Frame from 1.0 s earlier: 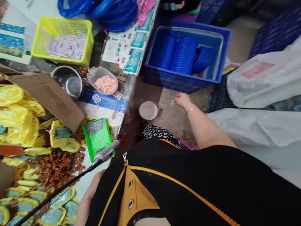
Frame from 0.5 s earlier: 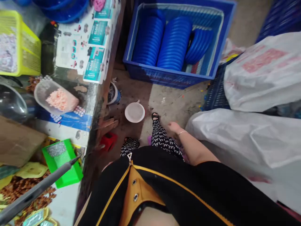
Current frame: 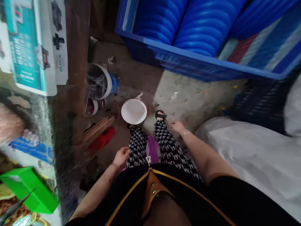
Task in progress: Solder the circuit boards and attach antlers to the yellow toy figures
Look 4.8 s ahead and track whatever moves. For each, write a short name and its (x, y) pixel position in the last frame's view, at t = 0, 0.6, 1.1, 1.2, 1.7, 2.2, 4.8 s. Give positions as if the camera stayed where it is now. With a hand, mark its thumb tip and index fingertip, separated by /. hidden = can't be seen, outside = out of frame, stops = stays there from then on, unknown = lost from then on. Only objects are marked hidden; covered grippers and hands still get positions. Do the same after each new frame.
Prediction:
small white plastic bucket with red-orange label: (134, 112) (138, 116) (142, 122) (142, 123) (135, 116) (126, 111) (126, 111)
left hand: (129, 151)/(129, 150) (135, 159)/(136, 156) (136, 160)/(137, 158) (136, 160)/(137, 158) (138, 162)/(139, 159) (133, 154)/(135, 152) (111, 136)/(112, 138)
right hand: (166, 123)/(167, 124) (151, 122)/(151, 115) (155, 130)/(155, 124) (154, 130)/(155, 124) (147, 123)/(149, 118) (152, 124)/(154, 121) unknown

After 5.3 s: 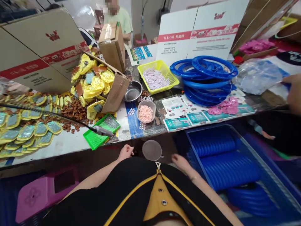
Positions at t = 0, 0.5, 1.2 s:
left hand: (134, 147)/(130, 150) (127, 136)/(129, 137) (132, 107)/(132, 107)

